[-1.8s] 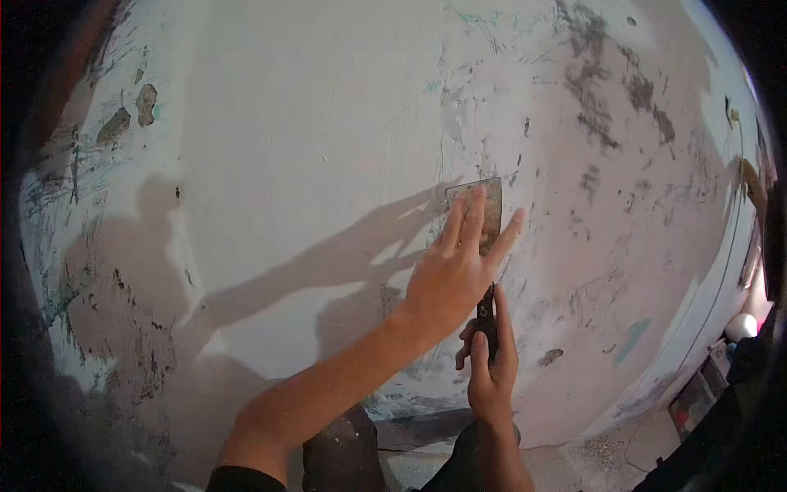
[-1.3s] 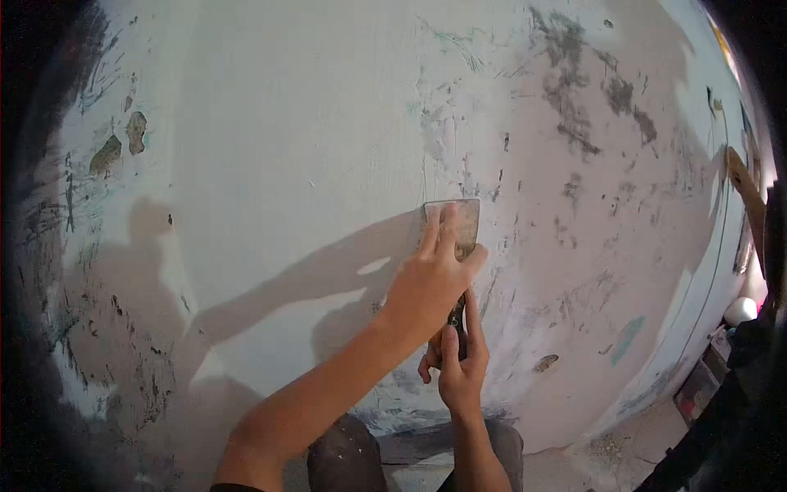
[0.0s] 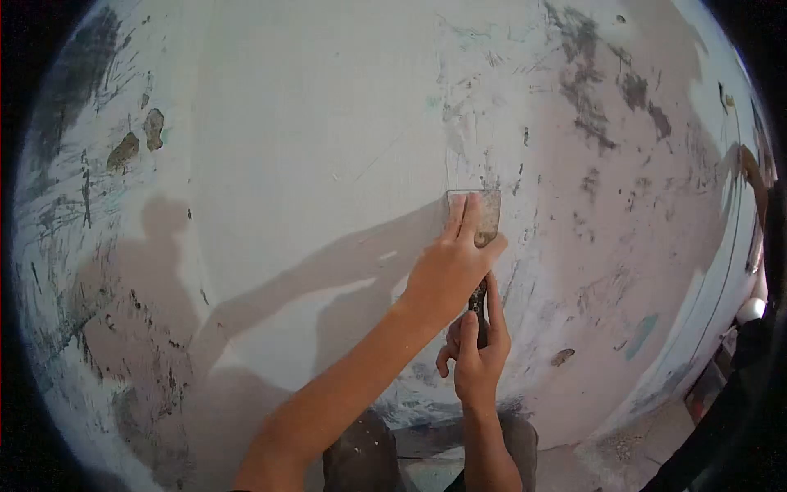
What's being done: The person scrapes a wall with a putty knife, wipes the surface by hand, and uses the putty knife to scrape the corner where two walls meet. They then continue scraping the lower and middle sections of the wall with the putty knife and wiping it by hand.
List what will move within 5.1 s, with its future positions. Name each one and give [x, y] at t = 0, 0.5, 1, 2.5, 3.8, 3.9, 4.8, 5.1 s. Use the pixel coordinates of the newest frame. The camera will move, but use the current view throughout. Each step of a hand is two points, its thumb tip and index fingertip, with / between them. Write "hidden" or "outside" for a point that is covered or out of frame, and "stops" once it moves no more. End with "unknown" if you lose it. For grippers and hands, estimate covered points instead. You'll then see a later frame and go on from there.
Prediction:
metal putty knife with black handle: [477, 260] [485, 258] [484, 260] [473, 247] [449, 447] [448, 446] [450, 447] [487, 404]
left hand: [476, 254]/[493, 237] [481, 253]/[499, 233] [477, 255]/[498, 231] [472, 237]/[491, 225] [439, 436]/[440, 422] [438, 437]/[439, 421] [436, 438]/[441, 418] [448, 407]/[464, 386]
right hand: [468, 312]/[485, 275] [483, 308]/[495, 267] [479, 312]/[493, 272] [461, 300]/[481, 261] [454, 469]/[457, 443] [454, 469]/[456, 443] [454, 467]/[459, 443] [484, 436]/[502, 406]

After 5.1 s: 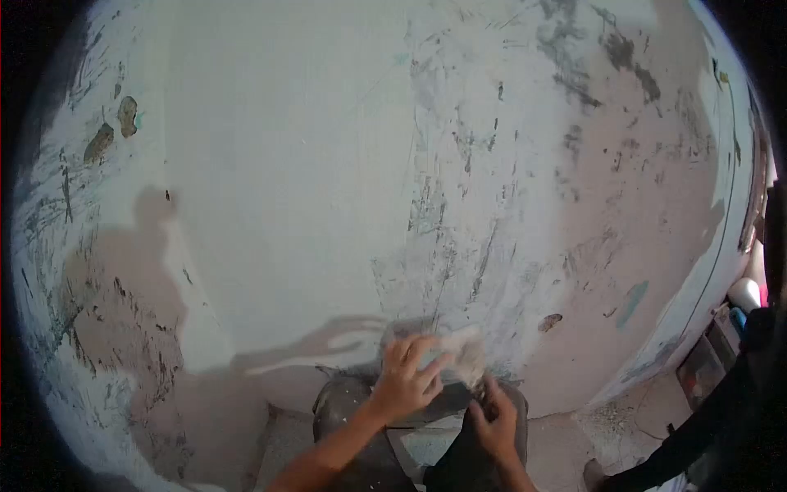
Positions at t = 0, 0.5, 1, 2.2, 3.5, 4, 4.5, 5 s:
metal putty knife with black handle: [472, 371] [460, 222] [461, 217] [471, 218] [464, 193] [459, 198] stops
left hand: [432, 375]/[447, 353] [458, 220]/[504, 181] [458, 201]/[479, 174] [462, 198]/[476, 172] [457, 178]/[475, 133] [447, 194]/[472, 149] [460, 189]/[476, 142] [459, 190]/[477, 141]
right hand: [471, 405]/[488, 373] [456, 258]/[481, 220] [457, 260]/[482, 209] [467, 294]/[489, 242] [467, 224]/[471, 189] [464, 237]/[474, 200] [466, 232]/[470, 196] [466, 230]/[470, 198]

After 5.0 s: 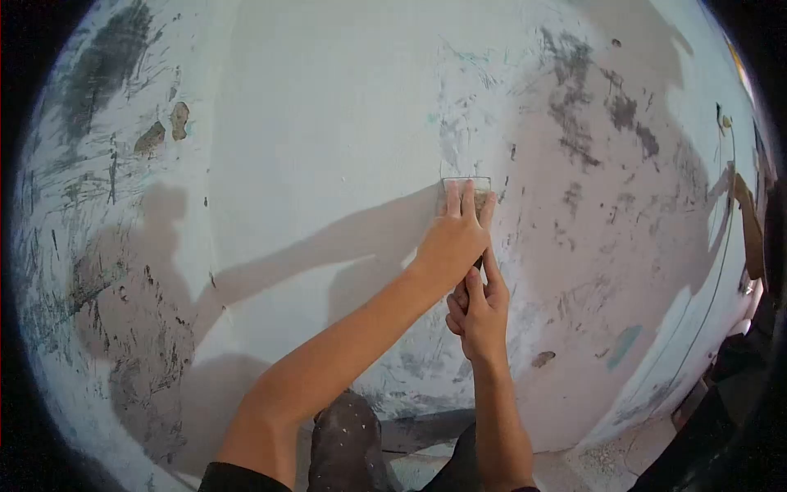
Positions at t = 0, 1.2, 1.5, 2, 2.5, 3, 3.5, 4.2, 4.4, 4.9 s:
metal putty knife with black handle: [470, 241] [442, 434] [448, 423] [446, 426] [459, 417] [452, 417] [454, 414] [453, 410] [448, 414] [481, 370]
left hand: [471, 235]/[489, 195] [421, 210]/[452, 177] [416, 210]/[438, 176] [456, 235]/[477, 208] [482, 279]/[513, 268] [337, 215]/[345, 173] [216, 480]/[216, 459] [157, 400]/[148, 372] [140, 391]/[131, 362] [280, 384]/[294, 366]
right hand: [473, 268]/[479, 242] [451, 448]/[466, 425] [454, 444]/[467, 420] [451, 444]/[466, 419] [460, 440]/[475, 419] [455, 443]/[467, 421] [459, 440]/[470, 420] [462, 436]/[472, 418] [461, 437]/[472, 418] [474, 406]/[494, 376]

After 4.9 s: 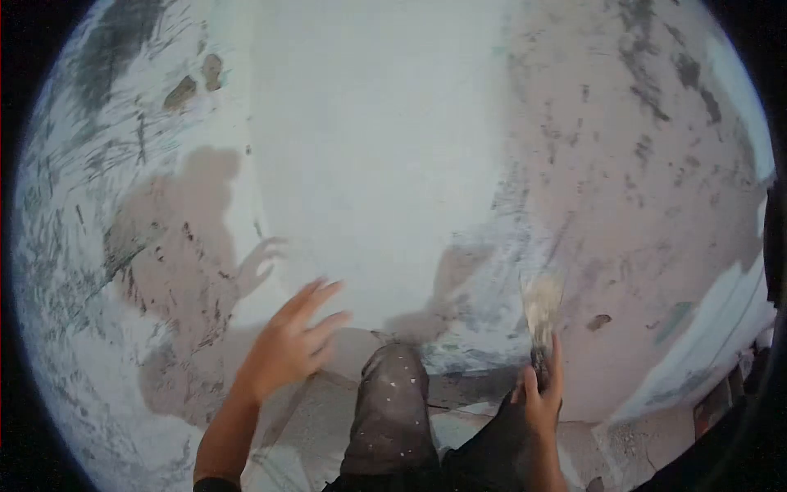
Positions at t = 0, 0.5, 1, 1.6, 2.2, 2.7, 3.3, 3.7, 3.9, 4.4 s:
metal putty knife with black handle: [541, 328] [550, 186] [537, 170] [541, 177] [541, 168] [538, 174] [539, 169] [538, 165] [537, 156] [556, 298]
left hand: [330, 338]/[347, 319] [542, 179]/[566, 137] [529, 159]/[559, 120] [532, 164]/[560, 124] [534, 156]/[558, 116] [529, 164]/[554, 124] [531, 155]/[554, 114] [532, 150]/[551, 111] [535, 138]/[555, 98] [508, 162]/[527, 119]
right hand: [531, 367]/[554, 336] [554, 222]/[569, 185] [534, 198]/[551, 165] [540, 198]/[557, 165] [543, 189]/[557, 162] [538, 195]/[553, 162] [541, 189]/[557, 159] [541, 188]/[554, 156] [539, 181]/[554, 151] [547, 335]/[567, 300]

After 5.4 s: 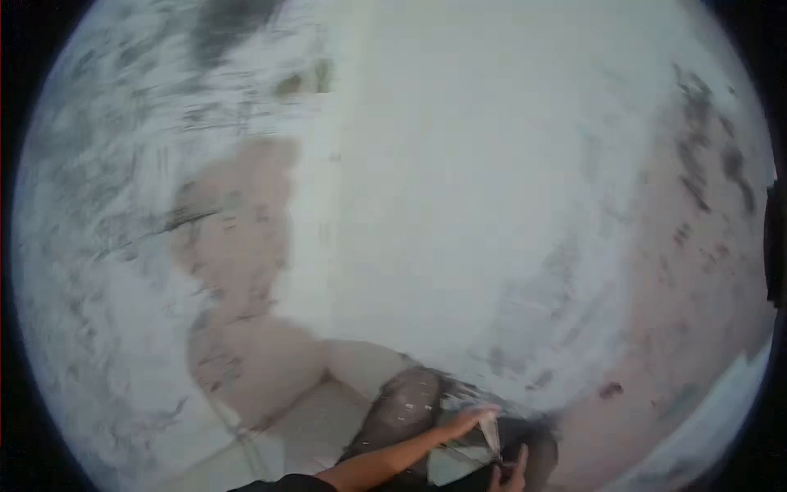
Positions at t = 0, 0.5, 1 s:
metal putty knife with black handle: [494, 443] [479, 422] [397, 441]
left hand: [487, 409]/[498, 407] [451, 389]/[475, 372] [356, 449]/[374, 397]
right hand: [497, 465]/[524, 444] [484, 446]/[504, 416] [430, 455]/[433, 427]

